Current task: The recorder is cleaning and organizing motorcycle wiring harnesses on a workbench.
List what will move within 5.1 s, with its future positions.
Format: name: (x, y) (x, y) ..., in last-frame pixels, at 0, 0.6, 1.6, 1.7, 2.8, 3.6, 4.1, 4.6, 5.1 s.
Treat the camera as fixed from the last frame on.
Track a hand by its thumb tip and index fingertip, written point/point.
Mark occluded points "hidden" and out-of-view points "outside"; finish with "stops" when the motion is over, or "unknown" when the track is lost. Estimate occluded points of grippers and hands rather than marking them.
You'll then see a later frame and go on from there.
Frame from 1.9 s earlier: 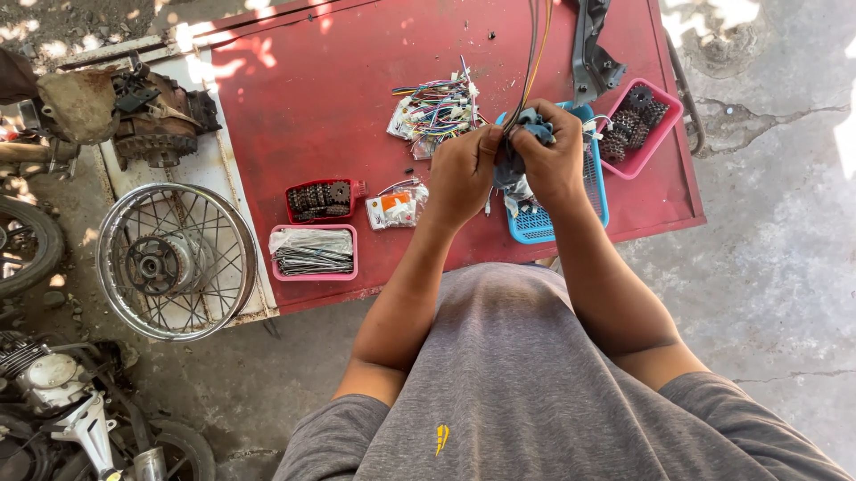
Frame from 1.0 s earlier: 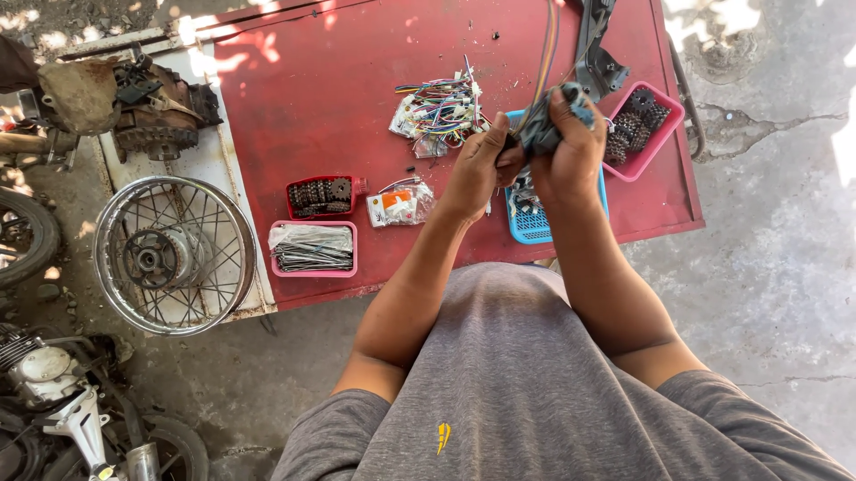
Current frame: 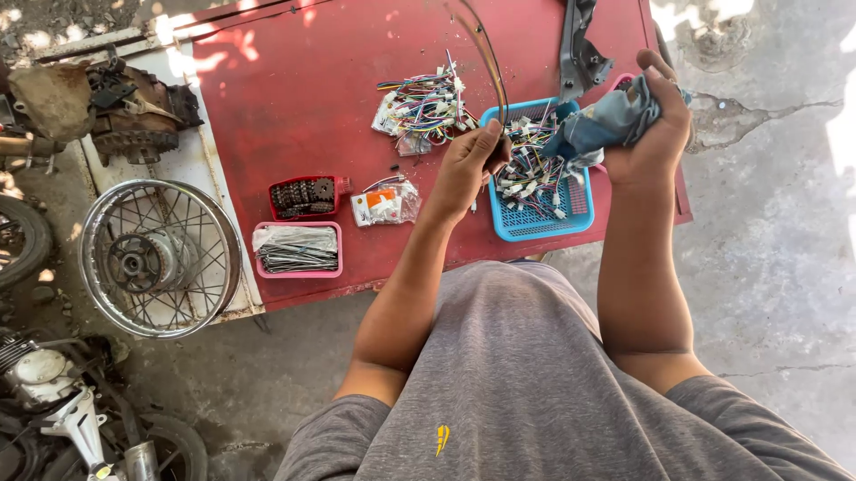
blue-grey cleaning rag: (609, 120) (659, 133) (453, 191) (438, 193) (433, 154) (415, 154) (414, 164) (394, 185) (382, 224)
wire harness with long yellow and dark wires: (500, 96) (507, 155) hidden hidden hidden hidden hidden hidden hidden
multicolored wire harness with white plugs: hidden hidden hidden hidden hidden hidden (378, 100) (382, 102) (350, 125)
left hand: (491, 125)/(506, 160) (521, 158)/(506, 151) (432, 184)/(439, 181) (410, 177)/(422, 182) (404, 145)/(407, 169) (401, 132)/(404, 140) (388, 120)/(403, 119) (359, 125)/(361, 113) (336, 122)/(363, 124)
right hand: (656, 78)/(647, 54) (784, 102)/(772, 89) (466, 125)/(465, 124) (459, 145)/(454, 139) (452, 125)/(450, 135) (416, 136)/(419, 139) (419, 118)/(410, 122) (391, 129)/(390, 141) (359, 145)/(362, 159)

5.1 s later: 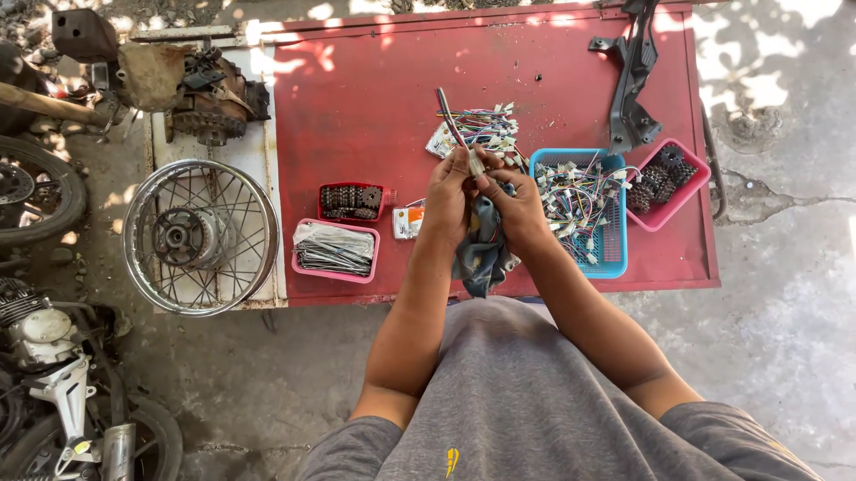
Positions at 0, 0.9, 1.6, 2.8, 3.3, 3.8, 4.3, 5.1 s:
blue-grey cleaning rag: (481, 251) (479, 259) (509, 207) (503, 227) (513, 218) (492, 205) (512, 221) (518, 229)
multicolored wire harness with white plugs: (471, 155) (371, 134) (444, 152) (453, 156) (365, 150) (474, 168) (497, 177) (509, 188)
left hand: (457, 149)/(479, 156) (363, 130)/(379, 128) (455, 146)/(468, 138) (476, 159)/(478, 164) (374, 134)/(377, 143) (493, 162)/(485, 169) (511, 183)/(513, 194) (517, 206)/(515, 220)
right hand: (478, 174)/(475, 187) (465, 206)/(469, 219) (536, 153)/(527, 136) (487, 180)/(482, 178) (512, 185)/(504, 184) (497, 158)/(497, 162) (519, 178)/(514, 171) (517, 184)/(515, 188)

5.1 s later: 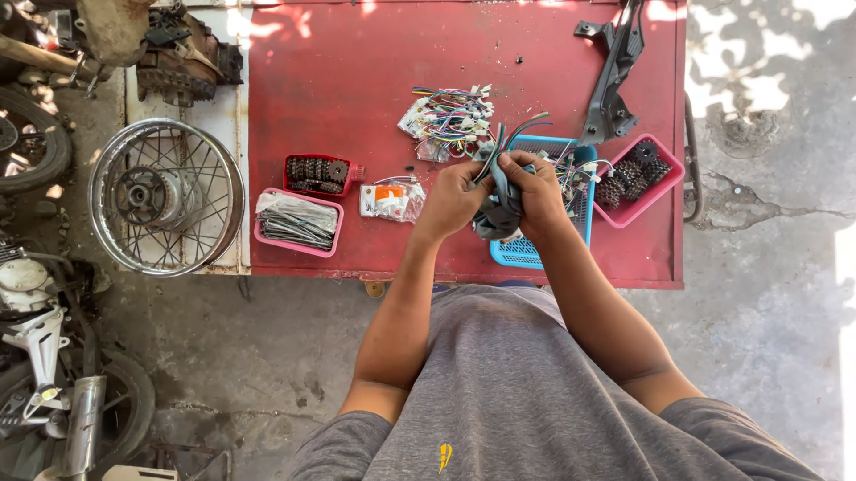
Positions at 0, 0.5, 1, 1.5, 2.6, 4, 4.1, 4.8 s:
blue-grey cleaning rag: (500, 203) (525, 146) (509, 174) (540, 134) (562, 137) (487, 186) stops
multicolored wire harness with white plugs: (494, 158) (513, 160) (503, 138) (536, 146) (531, 144) (502, 121) (502, 132) (460, 116)
left hand: (500, 177)/(497, 192) (523, 175)/(509, 199) (513, 151)/(507, 173) (535, 162)/(525, 162) (529, 162)/(523, 183) (502, 132)/(497, 176) (508, 143)/(493, 180) (486, 125)/(480, 144)
right hand: (503, 155)/(500, 160) (566, 114)/(550, 123) (525, 133)/(517, 142) (579, 108)/(569, 119) (617, 101)/(606, 116) (513, 130)/(499, 134) (513, 132)/(507, 131) (500, 137)/(496, 157)

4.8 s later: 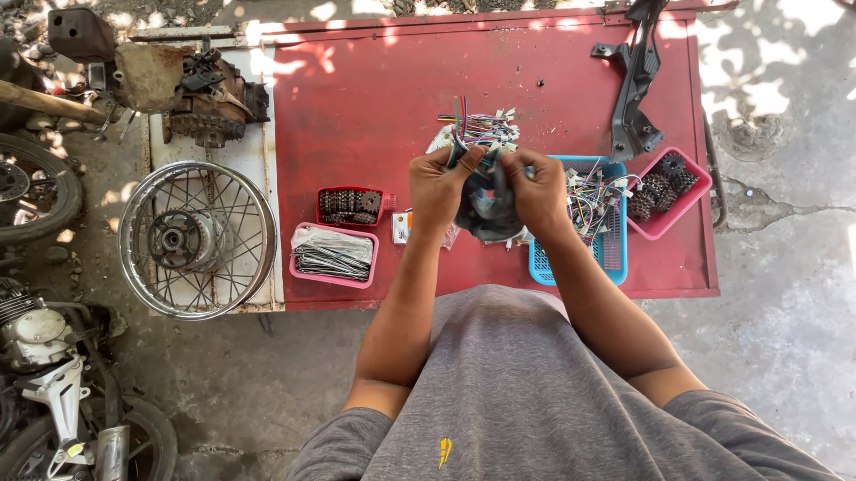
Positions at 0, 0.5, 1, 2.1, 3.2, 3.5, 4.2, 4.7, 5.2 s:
blue-grey cleaning rag: (488, 200) (483, 208) (518, 196) (635, 203) (541, 159) (573, 151) (572, 166) (655, 125) (575, 173)
short pink and blue wire harness: hidden hidden hidden (561, 143) (551, 135) (563, 154) (577, 143) (573, 148) (580, 128)
left hand: (487, 146)/(483, 164) (488, 145)/(480, 161) (487, 126)/(486, 142) (565, 154)/(568, 173) (533, 161)/(521, 140) (558, 163)/(553, 145) (565, 155)/(563, 136) (587, 153)/(586, 137) (579, 138)/(590, 127)
right hand: (501, 156)/(498, 175) (479, 171)/(479, 171) (538, 157)/(534, 189) (660, 166)/(654, 163) (542, 145)/(539, 143) (589, 136)/(582, 140) (575, 151)/(576, 151) (709, 105)/(693, 120) (579, 145)/(572, 142)

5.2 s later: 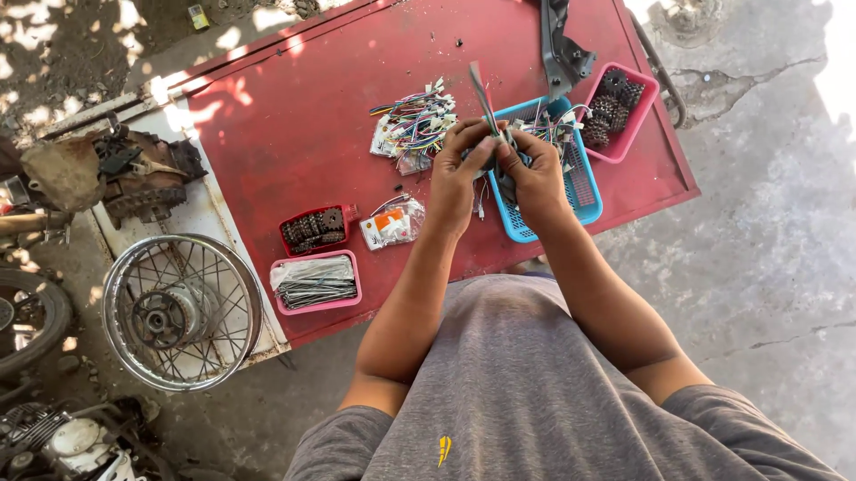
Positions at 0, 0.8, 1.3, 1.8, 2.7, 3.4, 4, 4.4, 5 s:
blue-grey cleaning rag: (504, 167) (490, 183) (465, 199) (429, 210) (430, 242) stops
short pink and blue wire harness: (492, 123) (470, 157) (432, 161) (414, 215) (434, 203) (473, 203) (484, 239) hidden hidden
left hand: (493, 136)/(501, 121) (449, 137)/(464, 141) (434, 168)/(445, 180) (420, 226)/(429, 235) (435, 204)/(439, 214) (471, 205)/(482, 207) (488, 240)/(492, 240) (471, 242)/(477, 238) (479, 235)/(471, 223)
right hand: (499, 139)/(492, 136) (513, 135)/(492, 166) (502, 147)/(491, 152) (460, 215)/(459, 222) (445, 221)/(451, 204) (474, 217)/(479, 213) (510, 239)/(509, 236) (479, 275)/(483, 254) (482, 256)/(489, 252)

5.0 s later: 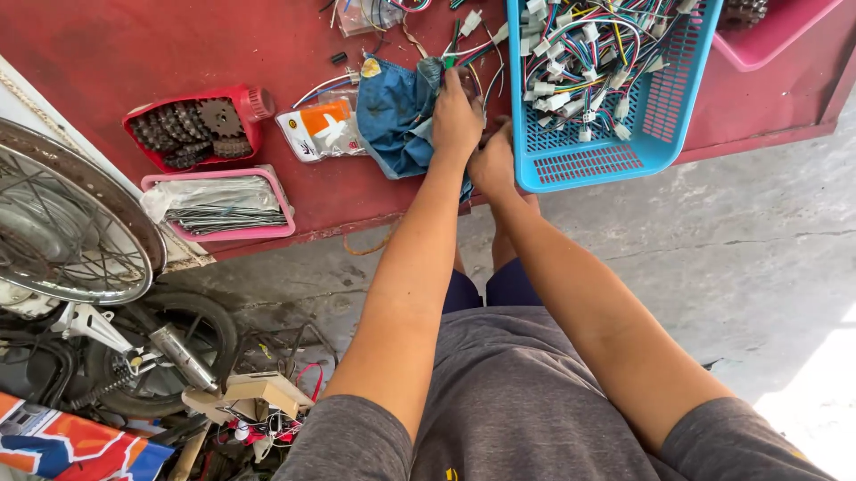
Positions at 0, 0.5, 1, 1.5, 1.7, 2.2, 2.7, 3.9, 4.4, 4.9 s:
blue-grey cleaning rag: (397, 118) (397, 118) (397, 118) (397, 118) (397, 118) (397, 118) (423, 124) (448, 212) (435, 206) (439, 225)
small wire harness with white connector: (492, 40) (461, 43) (451, 93) (400, 178) (399, 209) (307, 197) (255, 268) outside outside outside
small clear bag of connectors: hidden hidden (438, 106) (478, 63) (478, 63) (478, 63) (478, 63) hidden hidden hidden
left hand: (477, 101)/(464, 74) (458, 81)/(457, 70) (425, 95)/(422, 87) (426, 152)/(429, 132) (438, 166)/(443, 149) (378, 164)/(378, 160) (350, 196)/(356, 191) (334, 344)/(350, 293) (360, 425)/(362, 343) (337, 471)/(386, 417)
right hand: (473, 142)/(486, 132) (472, 130)/(475, 132) (473, 124)/(477, 121) (456, 158)/(456, 149) (431, 180)/(432, 185) (403, 185)/(409, 152) (452, 151)/(460, 134) (443, 240)/(419, 236) (451, 262)/(443, 236) (435, 303)/(422, 279)

